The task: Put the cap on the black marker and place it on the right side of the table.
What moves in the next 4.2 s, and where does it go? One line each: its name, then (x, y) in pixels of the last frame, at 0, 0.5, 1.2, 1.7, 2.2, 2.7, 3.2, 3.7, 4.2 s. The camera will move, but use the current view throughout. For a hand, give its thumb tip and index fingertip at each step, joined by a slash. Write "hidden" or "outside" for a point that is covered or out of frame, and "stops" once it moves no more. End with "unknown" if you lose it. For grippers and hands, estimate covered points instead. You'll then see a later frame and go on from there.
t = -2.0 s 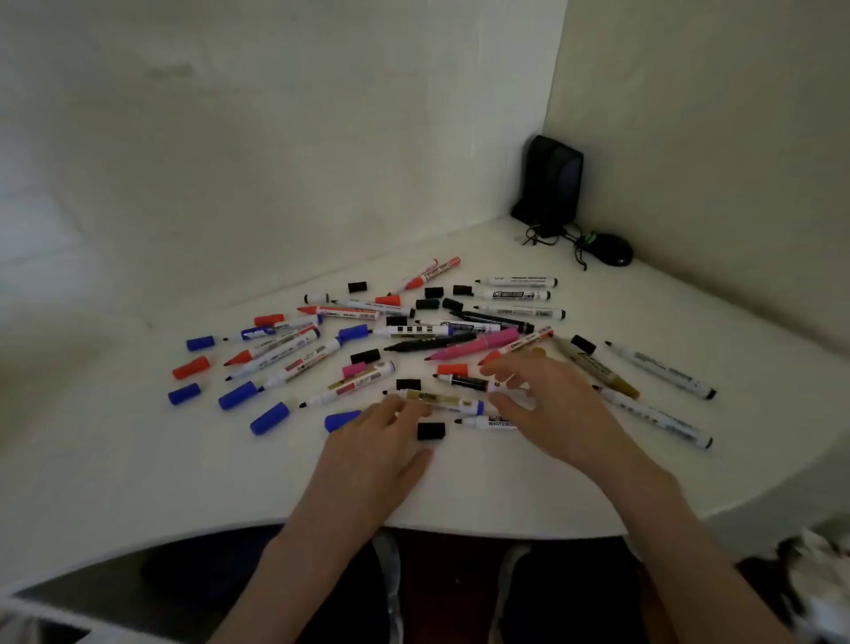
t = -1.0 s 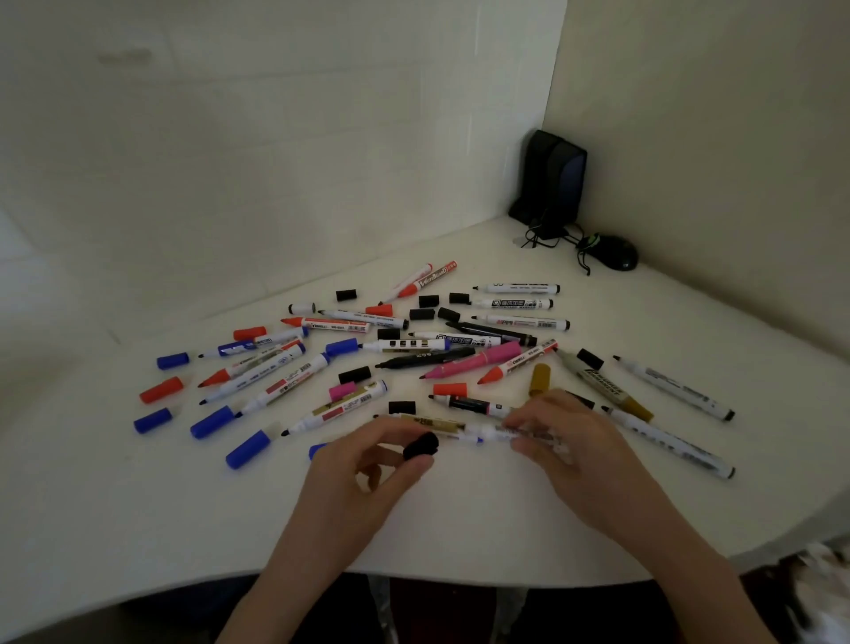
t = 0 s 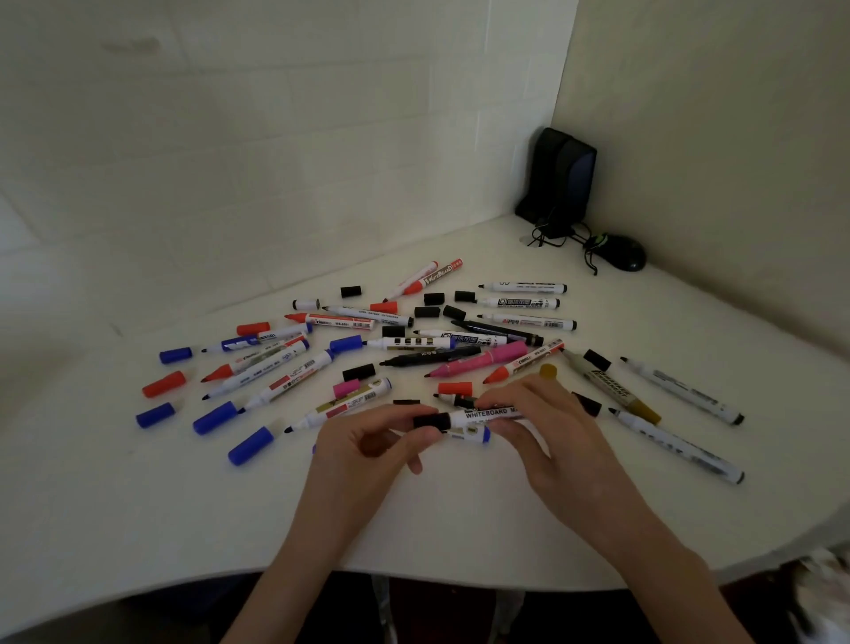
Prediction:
white whiteboard marker with black tip: (494, 416) (472, 401) (472, 412) (482, 389) (452, 401) (599, 311) (657, 306) (661, 305) (670, 309)
black marker cap: (432, 422) (417, 403) (421, 411) (432, 387) (407, 404) (555, 285) (623, 291) stops
left hand: (433, 432)/(439, 407) (424, 416)/(430, 389) (427, 415)/(443, 394) (398, 317)/(433, 326) (423, 311)/(473, 339) (469, 424)/(485, 406) (476, 435)/(493, 420) (467, 430)/(487, 418) (461, 425)/(485, 409)
right hand: (496, 417)/(479, 402) (489, 409)/(468, 384) (490, 419)/(464, 390) (491, 389)/(475, 365) (458, 404)/(438, 382) (580, 316)/(578, 297) (656, 302)/(654, 300) (659, 302)/(664, 287) (645, 377)/(651, 371)

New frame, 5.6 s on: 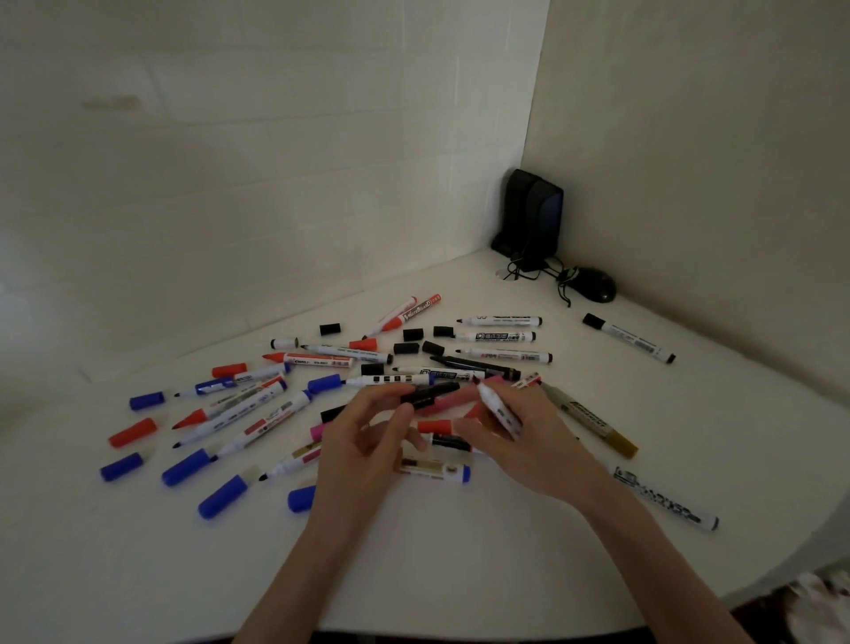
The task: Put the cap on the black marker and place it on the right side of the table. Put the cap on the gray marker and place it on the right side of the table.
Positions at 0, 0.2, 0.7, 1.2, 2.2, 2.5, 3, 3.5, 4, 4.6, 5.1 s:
white marker with black print: (502, 412) (489, 400) (485, 414) (489, 422) (472, 427) (468, 428) (437, 446) (428, 457) (560, 345) (627, 345) (632, 356)
black marker cap: (417, 398) (409, 401) (411, 400) (410, 402) (427, 424) (421, 428) (386, 450) (380, 459) (523, 326) (591, 328) (590, 329)
white marker with black tip: (660, 498) (660, 498) (660, 498) (660, 498) (660, 498) (660, 498) (660, 498) (660, 498) (660, 498) (660, 498) (678, 502)
left hand: (409, 409)/(410, 387) (402, 409)/(407, 393) (399, 409)/(406, 394) (398, 412)/(405, 395) (426, 428)/(432, 407) (418, 431)/(422, 412) (392, 360)/(454, 378) (393, 370)/(455, 398) (422, 404)/(445, 395) (429, 432)/(455, 420) (457, 445)/(478, 429)
right hand: (457, 416)/(458, 421) (469, 401)/(461, 406) (473, 412)/(458, 397) (473, 417)/(460, 392) (475, 422)/(471, 406) (463, 427)/(457, 410) (437, 439)/(426, 424) (430, 444)/(424, 434) (562, 352)/(553, 330) (628, 350)/(630, 339) (615, 488)/(632, 479)

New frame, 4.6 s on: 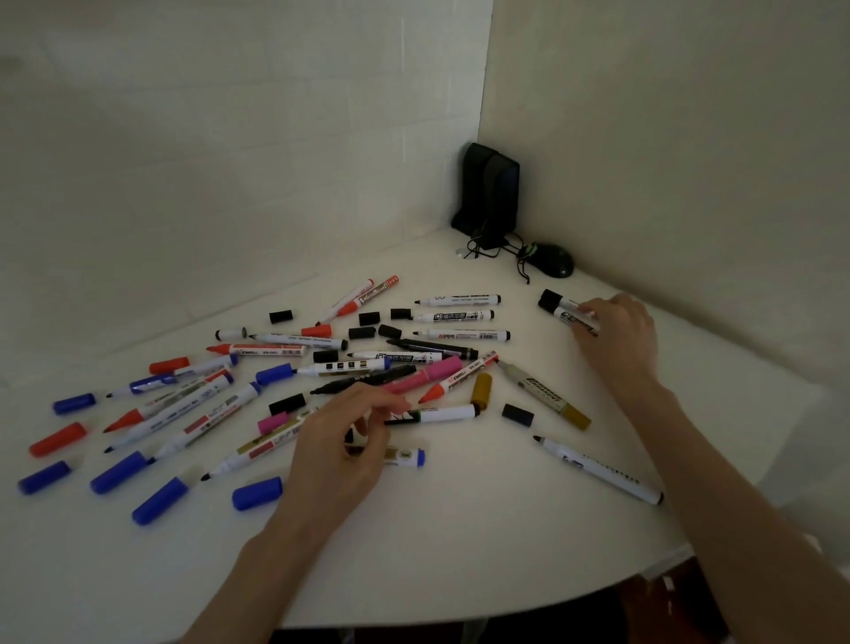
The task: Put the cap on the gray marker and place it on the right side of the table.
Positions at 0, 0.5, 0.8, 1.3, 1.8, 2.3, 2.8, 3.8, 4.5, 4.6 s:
white marker with black tip: (599, 470) (604, 475) (611, 475) (551, 411) (429, 417) (404, 409) (399, 407) (403, 418) (356, 459) (348, 459)
black marker cap: (518, 416) (518, 416) (522, 418) (438, 378) (340, 385) (333, 384) (340, 405) (357, 410) (317, 463) (309, 465)
left hand: (380, 418)/(405, 404) (409, 429)/(429, 412) (515, 426)/(523, 405) (430, 392)/(447, 357) (333, 388)/(340, 368) (332, 388)/(340, 376) (360, 416)/(359, 390) (364, 408)/(373, 392) (344, 368)/(413, 396) (340, 370)/(406, 398)
right hand: (583, 324)/(585, 313) (566, 461)/(584, 451) (571, 465)/(583, 462) (529, 407)/(526, 403) (430, 409)/(423, 391) (416, 403)/(410, 383) (417, 408)/(411, 379) (419, 414)/(411, 392) (379, 451)/(367, 428) (373, 450)/(362, 431)

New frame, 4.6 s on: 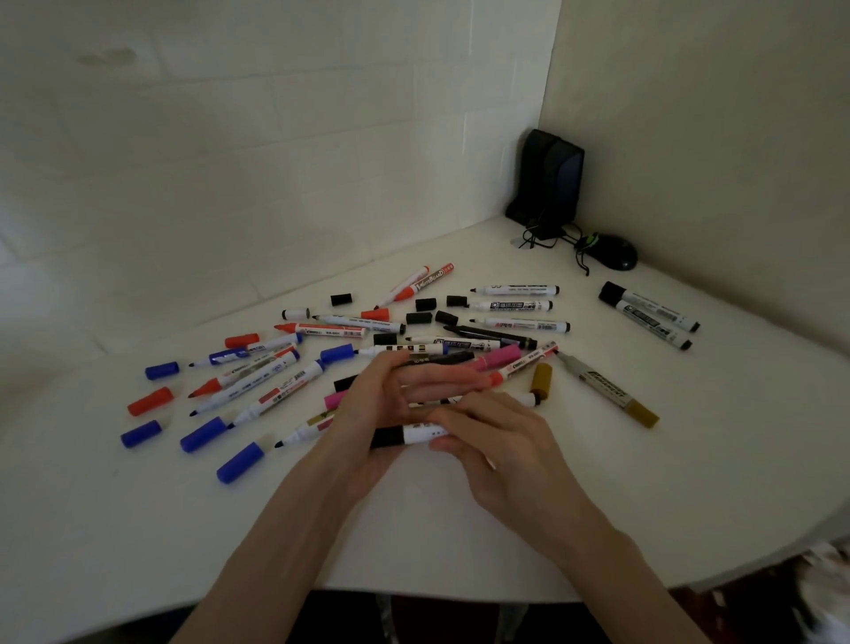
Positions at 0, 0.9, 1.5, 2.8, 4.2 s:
white marker with black tip: (436, 432) (643, 319) (641, 329) stops
black marker cap: (386, 437) (605, 303) (597, 303) stops
gray marker with gold end: (610, 389) (610, 389) (612, 382) (475, 384) (480, 396)
gold marker cap: (541, 380) (541, 380) (541, 380) (437, 389) (418, 391)
left hand: (409, 350)/(474, 381) (429, 386)/(440, 367) (400, 387)/(416, 366) (438, 395)/(435, 359) (413, 395)/(428, 380)
right hand: (441, 430)/(430, 411) (641, 327)/(640, 318) (583, 360)/(595, 362) (439, 404)/(430, 375) (465, 405)/(448, 375)

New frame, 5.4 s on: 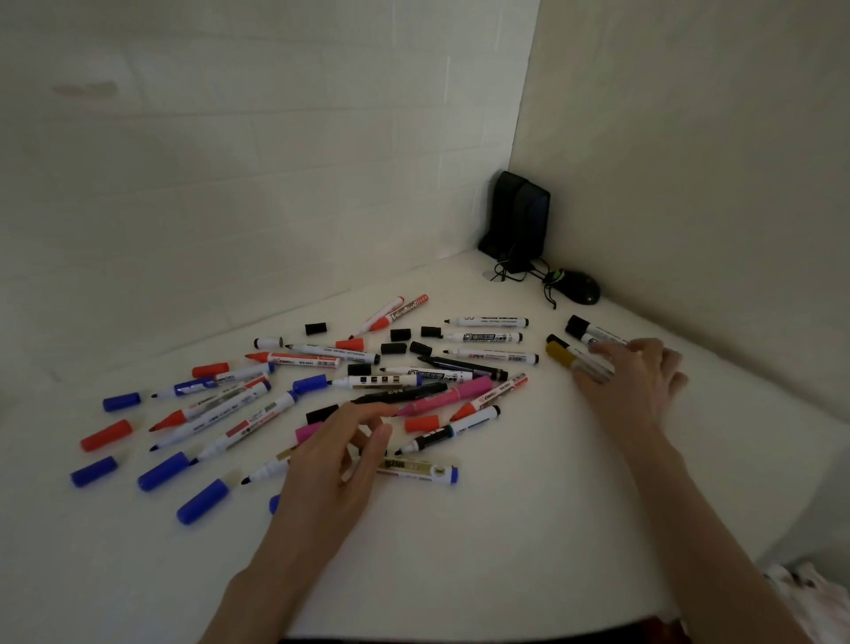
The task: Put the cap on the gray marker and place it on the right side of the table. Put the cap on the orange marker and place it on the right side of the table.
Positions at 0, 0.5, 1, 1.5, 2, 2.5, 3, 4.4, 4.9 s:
white whiteboard marker with black tip: (608, 337) (629, 325) (644, 317) (656, 310) (664, 324) stops
black marker cap: (579, 323) (581, 316) (621, 303) stops
black marker cap: (575, 331) (576, 322) (619, 308) stops
gray marker with gold end: (594, 370) (593, 347) (640, 332) (641, 324) (652, 335) stops
gold marker cap: (559, 353) (570, 332) (613, 318) stops
orange and white marker: (490, 396) (490, 396) (490, 396) (490, 396) (490, 396) (490, 396) (481, 404) (450, 383) (427, 400)
orange marker cap: (422, 424) (422, 424) (422, 424) (422, 424) (422, 424) (422, 424) (422, 424) (386, 402) (380, 406)
left hand: (382, 433)/(392, 419) (395, 428)/(402, 401) (414, 421)/(422, 409) (412, 431)/(419, 429) (406, 423)/(421, 408) (354, 430)/(368, 408) (311, 448)/(324, 426) (394, 408)/(395, 385) (387, 416)/(389, 386)
right hand: (579, 369)/(596, 351) (581, 340)/(592, 325) (616, 323)/(629, 316) (617, 321)/(634, 311) (558, 312)/(561, 296) (495, 392)/(482, 385) (504, 401)/(475, 393) (467, 384)/(446, 367) (432, 398)/(429, 377)

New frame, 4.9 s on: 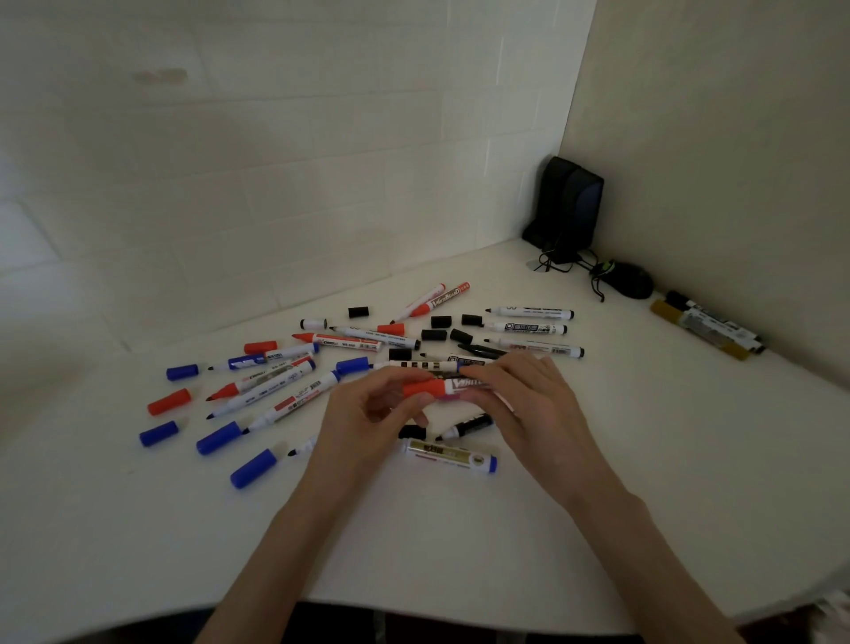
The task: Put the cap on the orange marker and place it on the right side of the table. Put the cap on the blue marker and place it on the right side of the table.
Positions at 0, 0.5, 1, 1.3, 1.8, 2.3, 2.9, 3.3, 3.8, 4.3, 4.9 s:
orange and white marker: (473, 385) (464, 388) (464, 387) (434, 419) (435, 420) (494, 378) (677, 345) (698, 341) (701, 333) (703, 336) (706, 343)
orange marker cap: (424, 389) (418, 389) (419, 384) (386, 425) (396, 427) (444, 371) (635, 327) (659, 324) (664, 317) stops
left hand: (429, 400)/(432, 371) (418, 393)/(431, 374) (426, 389)/(435, 370) (380, 335)/(441, 350) (408, 362)/(457, 387) (408, 321)/(442, 321) (549, 410)/(561, 398) (568, 430)/(572, 421) (567, 429)/(571, 420) (548, 405)/(555, 399) (361, 434)/(370, 416)
right hand: (475, 385)/(471, 364) (476, 389)/(468, 369) (472, 385)/(465, 368) (442, 416)/(435, 400) (445, 413)/(436, 407) (491, 386)/(483, 362) (679, 347)/(679, 340) (699, 342)/(702, 329) (703, 336)/(708, 326) (654, 340)/(655, 325) (444, 470)/(441, 448)

